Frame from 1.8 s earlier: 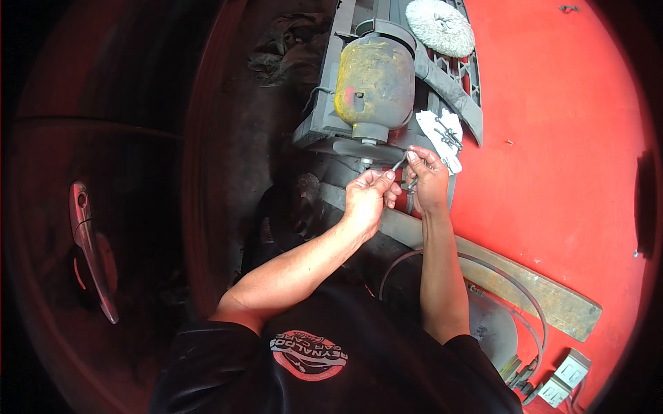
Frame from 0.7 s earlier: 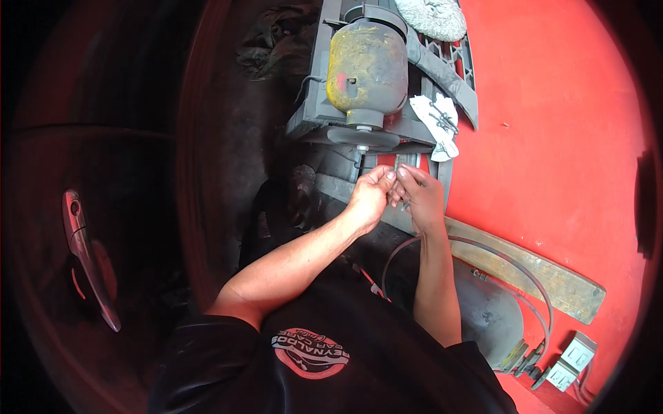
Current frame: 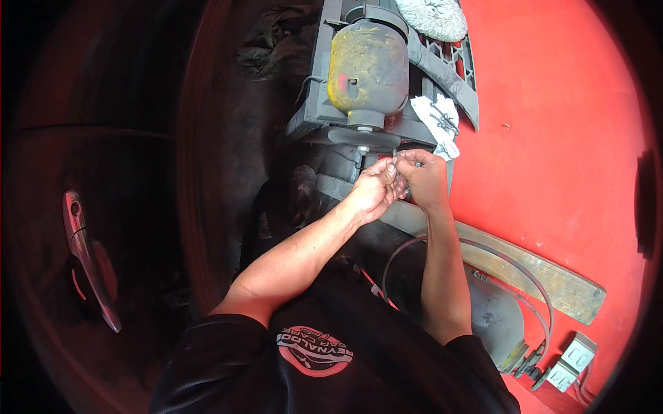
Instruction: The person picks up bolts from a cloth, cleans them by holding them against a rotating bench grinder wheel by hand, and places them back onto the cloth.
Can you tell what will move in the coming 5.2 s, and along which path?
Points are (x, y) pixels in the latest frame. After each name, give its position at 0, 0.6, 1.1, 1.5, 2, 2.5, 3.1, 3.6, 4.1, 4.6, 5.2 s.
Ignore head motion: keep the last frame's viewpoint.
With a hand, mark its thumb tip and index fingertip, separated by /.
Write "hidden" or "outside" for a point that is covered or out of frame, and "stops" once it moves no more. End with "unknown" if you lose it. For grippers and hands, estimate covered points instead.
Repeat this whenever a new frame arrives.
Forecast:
left hand: (394, 162)/(403, 164) (397, 175)/(401, 182) (392, 157)/(399, 171) (390, 163)/(396, 176) (390, 160)/(398, 174) (392, 171)/(396, 186) (390, 161)/(394, 171) stops
right hand: (398, 159)/(397, 160) (403, 163)/(401, 163) (398, 154)/(391, 160) (398, 161)/(393, 166) (397, 158)/(389, 164) (398, 167)/(391, 173) (398, 157)/(388, 161) stops

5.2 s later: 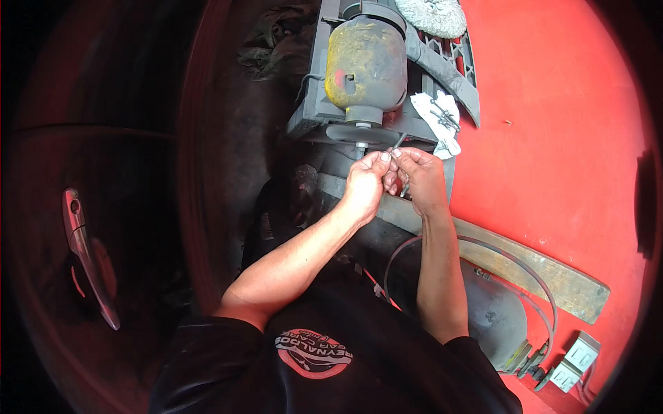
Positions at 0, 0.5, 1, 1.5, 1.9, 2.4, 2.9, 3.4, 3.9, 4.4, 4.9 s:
long steel bolt: (398, 144) (394, 150) (393, 152) (393, 156) (389, 159) (399, 163) (394, 148) (400, 143) (396, 149) (400, 142) (398, 154)
handful of steel bolts: (404, 188) (403, 187) (400, 192) (402, 192) (408, 191) (415, 190) (414, 172) (417, 165) (416, 173) (417, 164) (416, 174)
left hand: (389, 155)/(395, 167) (386, 161)/(383, 169) (385, 162)/(395, 171) (383, 162)/(389, 174) (382, 163)/(394, 165) (385, 163)/(392, 175) (384, 154)/(396, 162) (392, 149)/(402, 156) (385, 160)/(392, 169) (390, 151)/(396, 156) (388, 164)/(397, 171)
right hand: (397, 151)/(390, 160) (393, 157)/(385, 162) (390, 159)/(389, 169) (395, 156)/(389, 162) (388, 156)/(387, 162) (411, 155)/(406, 152) (405, 138)/(401, 136) (412, 132)/(407, 130) (408, 144)/(405, 140) (413, 135)/(409, 131) (411, 145)/(406, 142)

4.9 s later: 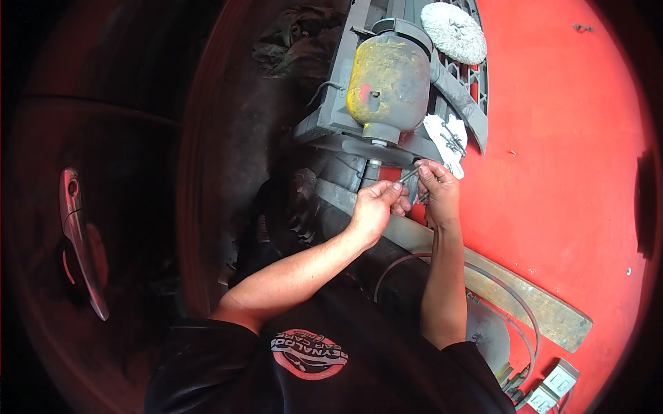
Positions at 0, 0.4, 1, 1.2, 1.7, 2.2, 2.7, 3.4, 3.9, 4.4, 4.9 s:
long steel bolt: (409, 175) (409, 164) (412, 171) (408, 165) (407, 167) (407, 168) (409, 166) (410, 167) (413, 161) (409, 172) (413, 175)
handful of steel bolts: (424, 197) (424, 185) (429, 194) (424, 188) (422, 185) (420, 184) (422, 185) (424, 188) (425, 182) (427, 193) (429, 194)
left hand: (398, 184)/(406, 192) (400, 169)/(408, 178) (402, 181)/(405, 192) (399, 174)/(401, 182) (401, 178)/(402, 185) (400, 178)/(400, 185) (404, 178)/(401, 183) (405, 179)/(404, 182) (402, 171)/(407, 176) (404, 180)/(401, 178) (413, 185)/(411, 188)
right hand: (422, 168)/(418, 164) (421, 154)/(418, 153) (426, 166)/(421, 161) (421, 159)/(417, 154) (419, 157)/(416, 153) (417, 156)/(415, 152) (419, 157)/(417, 153) (423, 158)/(418, 153) (427, 153)/(423, 148) (425, 166)/(421, 159) (427, 167)/(425, 163)

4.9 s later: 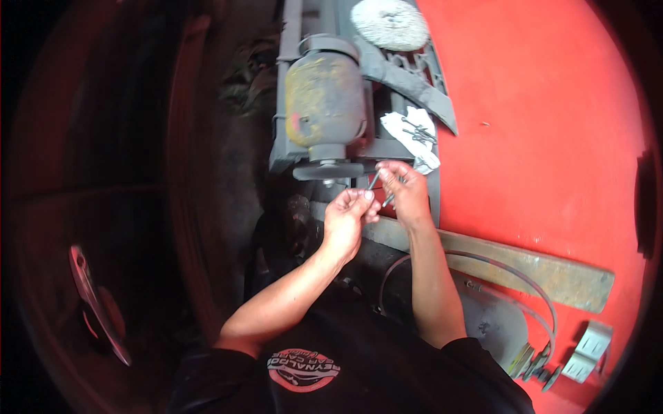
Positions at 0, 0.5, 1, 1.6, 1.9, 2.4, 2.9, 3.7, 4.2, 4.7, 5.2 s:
long steel bolt: (374, 181) (424, 130) (414, 124) (414, 124) (414, 124) (414, 124) hidden hidden hidden hidden hidden
long steel bolt: hidden hidden hidden hidden (379, 259) (380, 234) (356, 187) (365, 188) (363, 196) (358, 187) (370, 189)
handful of steel bolts: (391, 197) (390, 263) (402, 276) (386, 274) (384, 281) (379, 261) (365, 234) (374, 235) (387, 208) (380, 189) (398, 191)
left hand: (369, 193)/(369, 196) (445, 155)/(435, 152) (432, 195)/(426, 182) (393, 274)/(396, 265) (378, 251)/(372, 253) (379, 241)/(381, 234) (358, 190)/(363, 194) (366, 196)/(369, 197) (359, 201)/(365, 205) (358, 187)/(365, 188) (361, 198)/(367, 197)
right hand: (381, 171)/(379, 167) (404, 245)/(393, 250) (415, 261)/(407, 262) (407, 244)/(386, 245) (390, 257)/(382, 261) (394, 233)/(375, 246) (364, 207)/(362, 221) (378, 207)/(371, 218) (366, 202)/(365, 196) (359, 184)/(360, 186) (377, 184)/(376, 181)

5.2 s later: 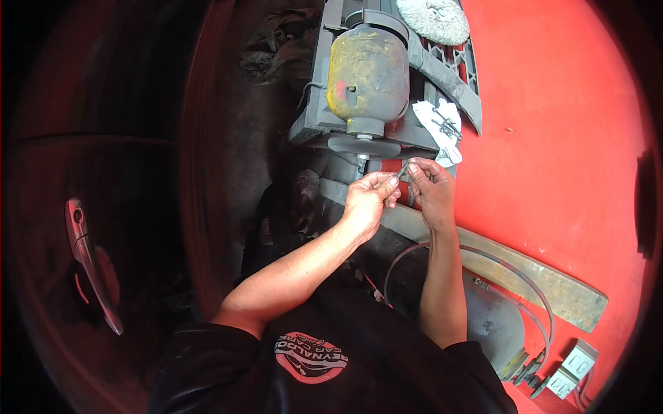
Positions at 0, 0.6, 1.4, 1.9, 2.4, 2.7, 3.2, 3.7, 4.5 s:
long steel bolt: (403, 171) (394, 160) (401, 152) (393, 160) stops
handful of steel bolts: (431, 178) (428, 159) hidden hidden hidden hidden (428, 157) stops
left hand: (394, 178)/(399, 178) (383, 169)/(386, 175) (391, 162)/(394, 167) (383, 170)/(384, 173) (385, 169)/(384, 170) (389, 174)/(389, 177) (387, 167)/(388, 171) (391, 170)/(388, 170) (391, 172)/(386, 170)
right hand: (412, 167)/(410, 165) (406, 150)/(404, 148) (412, 140)/(410, 138) (406, 150)/(405, 147) stops

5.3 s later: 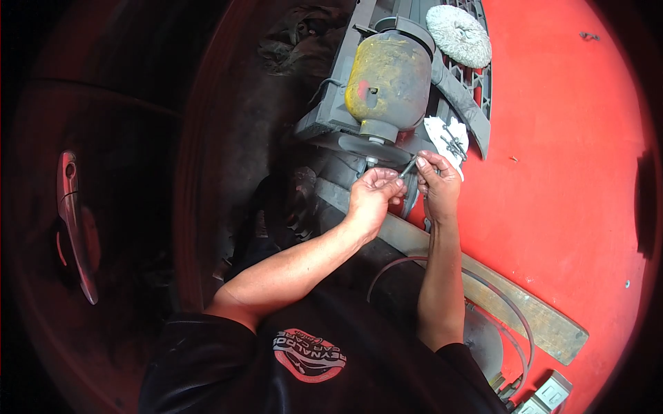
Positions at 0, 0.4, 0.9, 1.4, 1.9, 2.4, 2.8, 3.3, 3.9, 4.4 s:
left hand: (400, 180)/(395, 175) (399, 181)/(402, 186) (396, 179)/(398, 183) (398, 179)/(400, 183) (406, 174)/(403, 177) (406, 176)/(406, 181) (398, 183)/(406, 191) (399, 169)/(407, 177) (397, 182)/(398, 191) (401, 180)/(402, 190)

